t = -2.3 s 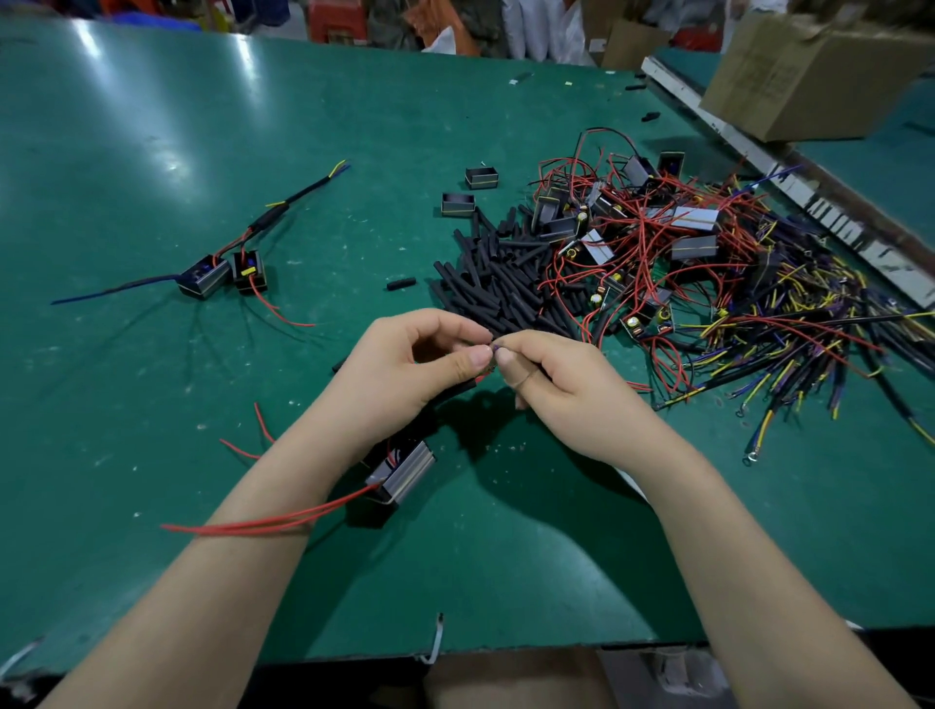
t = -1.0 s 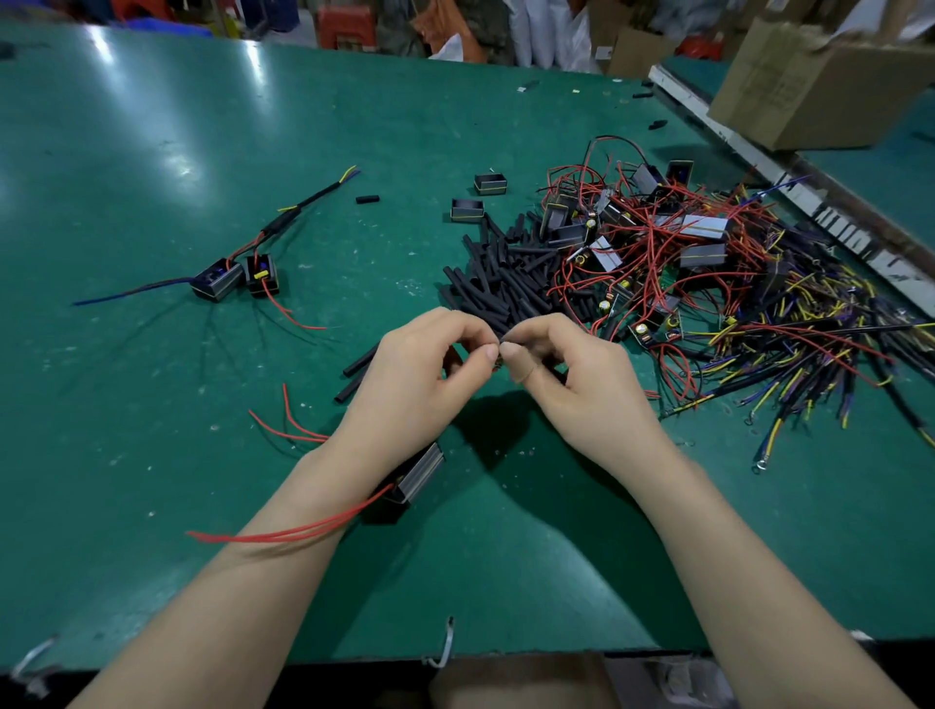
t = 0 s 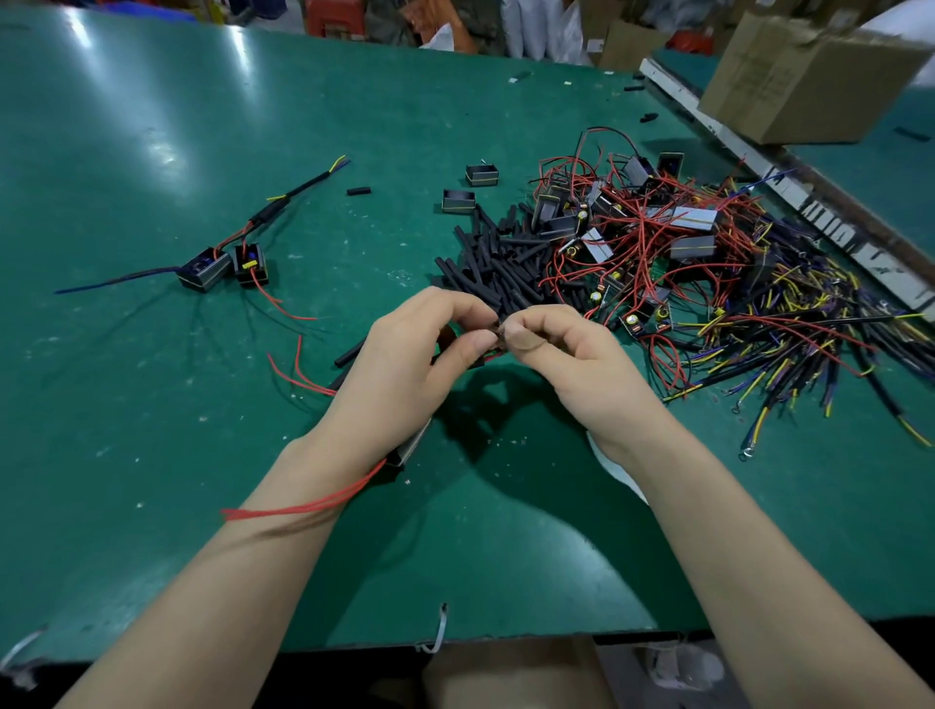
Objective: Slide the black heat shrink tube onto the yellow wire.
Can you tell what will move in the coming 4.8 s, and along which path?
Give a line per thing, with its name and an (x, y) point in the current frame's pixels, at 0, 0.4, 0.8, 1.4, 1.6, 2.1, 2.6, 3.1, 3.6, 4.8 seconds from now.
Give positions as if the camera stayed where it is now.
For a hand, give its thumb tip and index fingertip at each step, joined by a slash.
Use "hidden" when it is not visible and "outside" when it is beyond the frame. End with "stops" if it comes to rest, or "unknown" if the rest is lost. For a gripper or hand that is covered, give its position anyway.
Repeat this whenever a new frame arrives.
black modules with red wires: (406, 443) (410, 442) (405, 450) (403, 446) (395, 447) (356, 498) (381, 457) (388, 452) (384, 456) (398, 433)
black cable with yellow and purple wires: (552, 341) (556, 345) (553, 344) (511, 341) (553, 389) (514, 349) (545, 358) (547, 356) (557, 362) (551, 343)
black heat shrink tube: hidden (476, 377) (478, 377) (481, 377) (482, 382) (479, 387) (477, 391) (474, 395) (471, 399) (441, 339)
left hand: (487, 334)/(487, 320) (510, 336)/(507, 335) (497, 350)/(494, 349) (499, 346)/(487, 345) (501, 346)/(488, 348) (499, 360)/(492, 361) (501, 348)/(491, 352) (497, 351)/(490, 356) (497, 361)/(493, 360) (481, 330)/(473, 318)
right hand: (500, 329)/(494, 335) (504, 325)/(494, 338) (498, 330)/(496, 336) (500, 325)/(488, 345) (502, 328)/(493, 346) (506, 333)/(499, 358) (501, 343)/(504, 341) (505, 327)/(502, 323) (497, 342)/(491, 341) (524, 333)/(511, 320)

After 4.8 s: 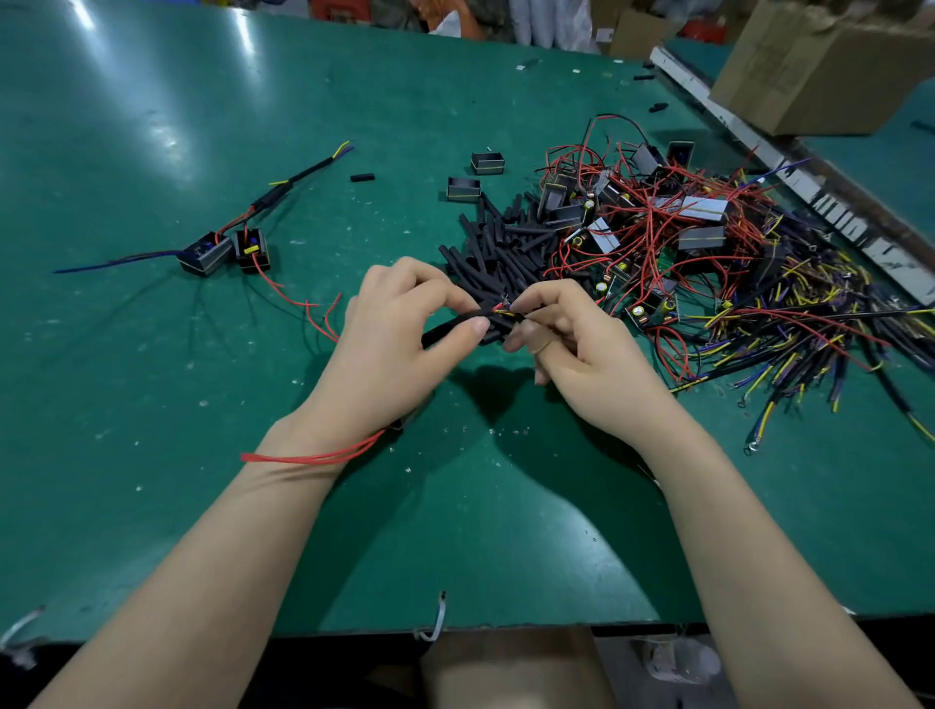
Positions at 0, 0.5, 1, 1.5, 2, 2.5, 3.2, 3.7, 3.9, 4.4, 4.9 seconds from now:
black modules with red wires: (397, 424) (368, 451) (378, 455) (388, 459) (388, 451) (385, 447) (379, 463) (388, 451) (380, 463) (386, 474) (386, 459)
black cable with yellow and purple wires: (555, 335) (552, 336) (556, 343) (552, 338) (551, 338) (552, 339) (557, 339) (560, 337) (557, 336) (549, 343) (540, 350)
black heat shrink tube: (443, 329) (450, 344) (454, 338) (456, 344) (450, 340) (449, 344) (455, 346) (451, 342) (453, 342) (466, 348) (446, 341)
left hand: (484, 320)/(476, 308) (505, 342)/(471, 344) (495, 335)/(491, 334) (500, 339)/(495, 335) (504, 336)/(501, 332) (498, 343)/(496, 341) (496, 342)/(487, 344) (497, 331)/(503, 328) (491, 335)/(506, 325) (492, 335)/(491, 336) (483, 327)/(493, 328)
right hand: (528, 324)/(515, 311) (509, 325)/(500, 314) (500, 331)/(505, 324) (505, 330)/(504, 333) (508, 332)/(506, 332) (504, 329)/(502, 332) (506, 319)/(506, 337) (512, 314)/(506, 326) (508, 316)/(499, 333) (504, 324)/(498, 347) (508, 330)/(496, 321)

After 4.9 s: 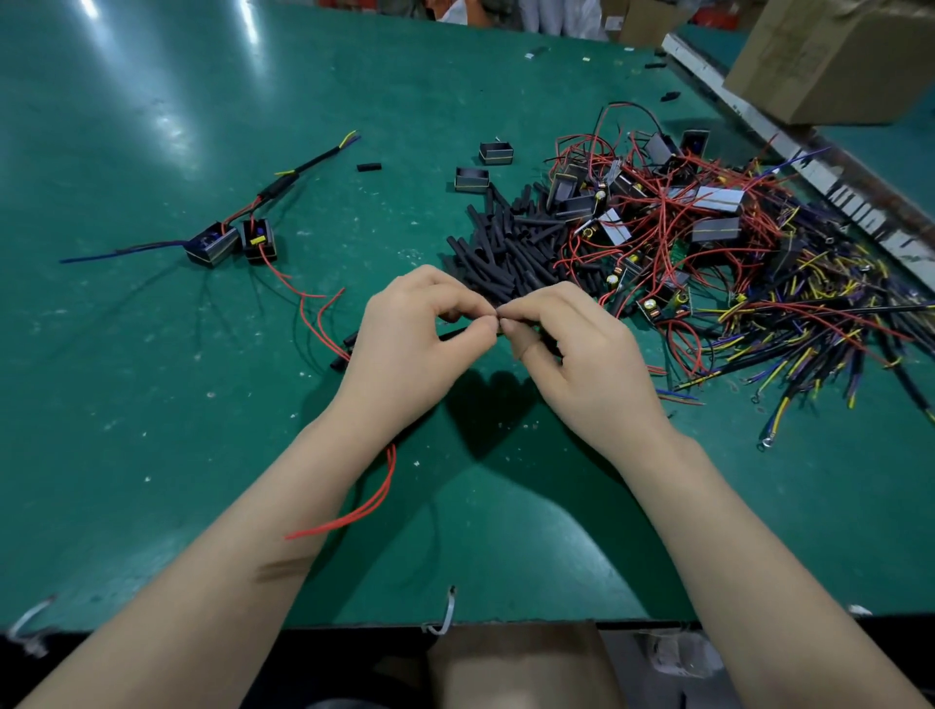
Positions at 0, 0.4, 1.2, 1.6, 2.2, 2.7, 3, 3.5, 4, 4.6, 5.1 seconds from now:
black modules with red wires: (392, 450) (385, 440) (393, 404) (385, 417) (404, 408) (386, 441) (374, 439) (373, 433) (373, 429) (379, 443) (386, 432)
black cable with yellow and purple wires: (548, 342) (553, 338) (561, 334) (558, 330) (546, 327) (544, 333) (536, 330) (572, 380) (573, 383) (542, 336) (565, 333)
black heat shrink tube: (453, 332) (455, 340) (447, 337) (472, 327) (460, 326) (448, 331) (448, 325) (445, 318) (442, 322) (458, 329) (434, 325)
left hand: (490, 318)/(500, 320) (502, 327)/(501, 332) (462, 347)/(453, 335) (470, 330)/(463, 322) (480, 320)/(477, 330) (490, 325)/(488, 318) (486, 324)/(483, 314) (479, 318)/(478, 310) (483, 325)/(482, 315) (492, 334)/(490, 323) (485, 305)/(484, 303)
right hand: (515, 321)/(504, 312) (512, 324)/(508, 321) (521, 323)/(513, 321) (525, 315)/(519, 319) (524, 312)/(519, 308) (514, 320)/(506, 309) (515, 334)/(535, 253) (519, 328)/(545, 247) (517, 327)/(544, 247) (503, 339)/(528, 253) (519, 318)/(506, 329)

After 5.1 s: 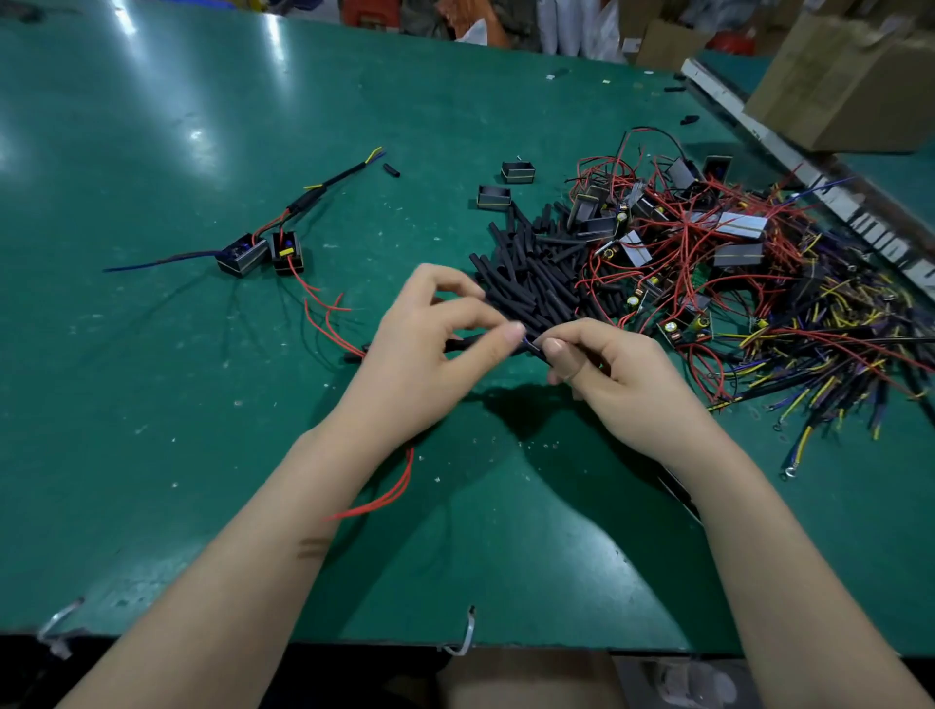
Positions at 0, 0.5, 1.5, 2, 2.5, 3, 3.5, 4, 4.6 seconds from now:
black modules with red wires: (411, 450) (397, 419) (379, 435) (385, 437) (372, 444) (357, 457) (358, 481) (328, 308) (306, 268)
black cable with yellow and purple wires: (592, 358) (594, 359) (574, 388) (580, 381) (583, 375) (573, 368) (550, 360) (464, 99) (362, 182)
black heat shrink tube: (462, 345) (478, 350) (503, 375) (508, 374) (507, 361) (515, 360) (499, 356) hidden hidden
left hand: (513, 328)/(511, 326) (470, 335)/(457, 367) (493, 355)/(493, 360) (495, 364)/(490, 361) (491, 347)/(489, 351) (510, 361)/(510, 337) (496, 362)/(465, 355) (401, 135)/(376, 172) (339, 196)/(313, 185)
right hand: (546, 341)/(533, 352) (549, 346)/(532, 351) (523, 380)/(519, 386) (527, 373)/(523, 375) (532, 374)/(531, 358) (531, 366)/(533, 358) (510, 355)/(509, 348) (444, 365)/(438, 329) (401, 371)/(377, 322)

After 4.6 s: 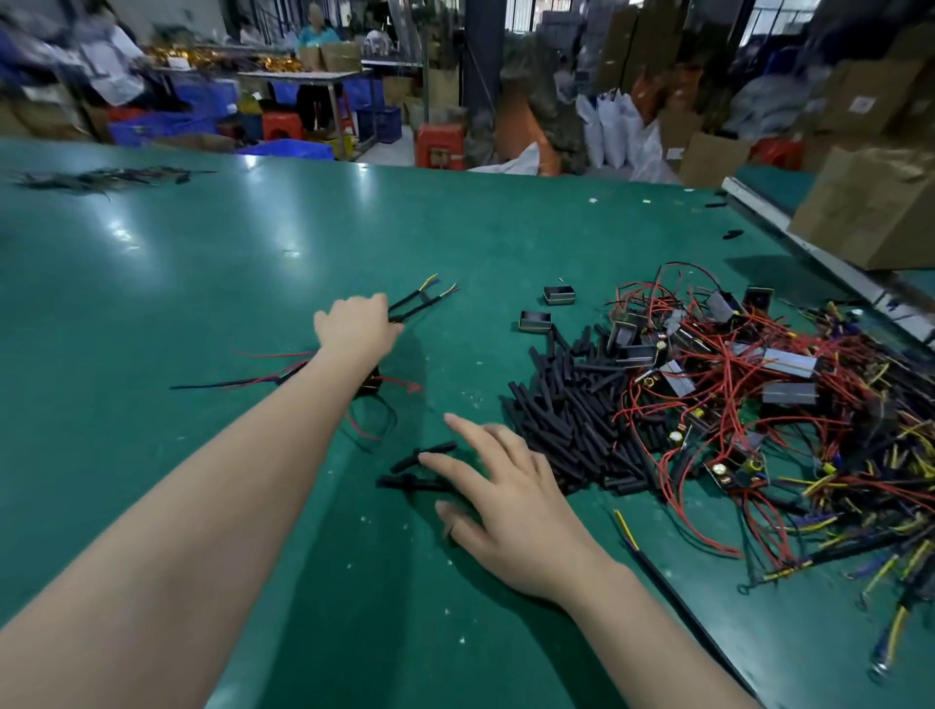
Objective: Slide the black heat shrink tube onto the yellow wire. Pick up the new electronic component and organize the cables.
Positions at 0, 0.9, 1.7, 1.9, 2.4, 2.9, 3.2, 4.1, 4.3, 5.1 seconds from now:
black modules with red wires: (365, 380) (342, 362) stops
pair of black heat shrink tubes: (418, 471) (430, 473) (512, 478) (531, 479) stops
grey-black module with red wires: (789, 363) (789, 363) (789, 363) (787, 365) (817, 382) (800, 425) (786, 409) (578, 484) (563, 473) (517, 364)
left hand: (398, 321)/(378, 311) (406, 412)/(401, 402) (584, 412)/(590, 396) (564, 409)/(576, 392) (600, 429)/(616, 413) (638, 452)/(664, 443) (641, 459)/(672, 462) (580, 408)/(619, 413) (545, 393)/(598, 408) (498, 376)/(549, 342)
right hand: (441, 500)/(422, 448) (461, 475)/(460, 466) (768, 388)/(794, 361) (774, 378)/(815, 343) (807, 402)/(821, 377) (775, 425)/(839, 420) (787, 412)/(795, 407) (709, 404)/(690, 394) (666, 448)/(671, 448) (648, 470)/(641, 454)

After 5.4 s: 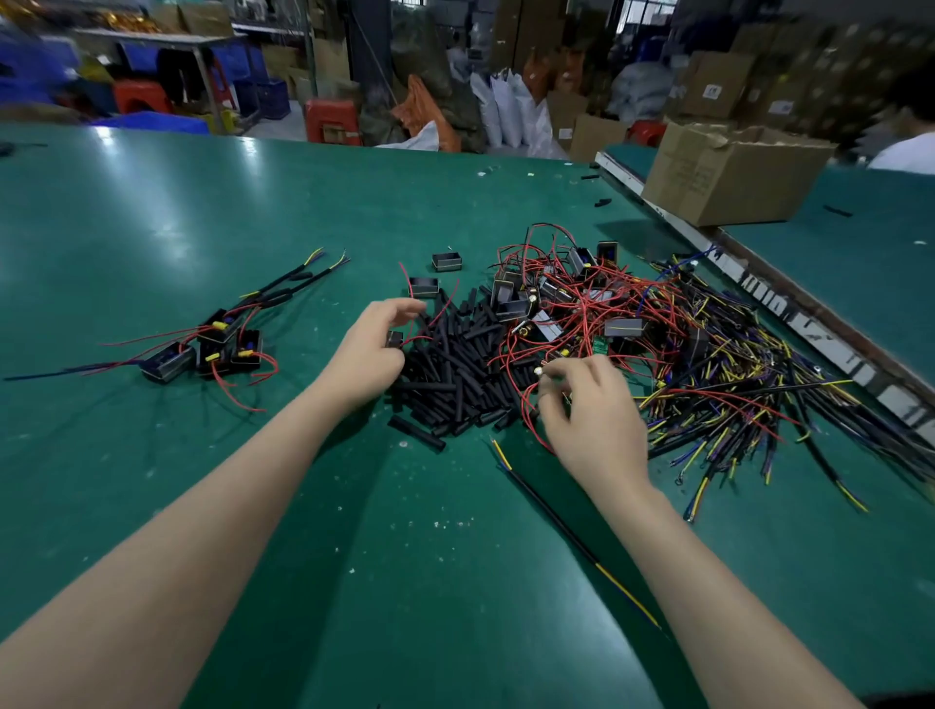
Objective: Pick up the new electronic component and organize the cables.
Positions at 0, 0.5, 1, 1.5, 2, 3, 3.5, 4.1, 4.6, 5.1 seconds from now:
small circuit boards with red wires: (562, 383) (607, 397) (589, 357) (540, 354) (427, 280) (324, 338) (346, 336) (367, 344) (386, 361) (387, 368)
small black plastic case: hidden hidden hidden hidden hidden (492, 291) (501, 288) (491, 287) (407, 349) (394, 379)
left hand: (377, 358)/(419, 310) (393, 340)/(419, 304) (590, 356)/(596, 350) (542, 331)/(547, 340) (424, 279)/(433, 283) (319, 324)/(334, 338) (356, 341)/(367, 328) (356, 336)/(385, 334) (416, 370)/(405, 333) (410, 385)/(404, 339)
right hand: (546, 377)/(546, 368) (622, 378)/(613, 371) (603, 334)/(580, 314) (593, 367)/(572, 336) (605, 358)/(604, 343) (482, 391)/(480, 385) (504, 288)/(499, 288) (504, 286)/(503, 281) (423, 356)/(420, 349) (404, 362)/(404, 351)

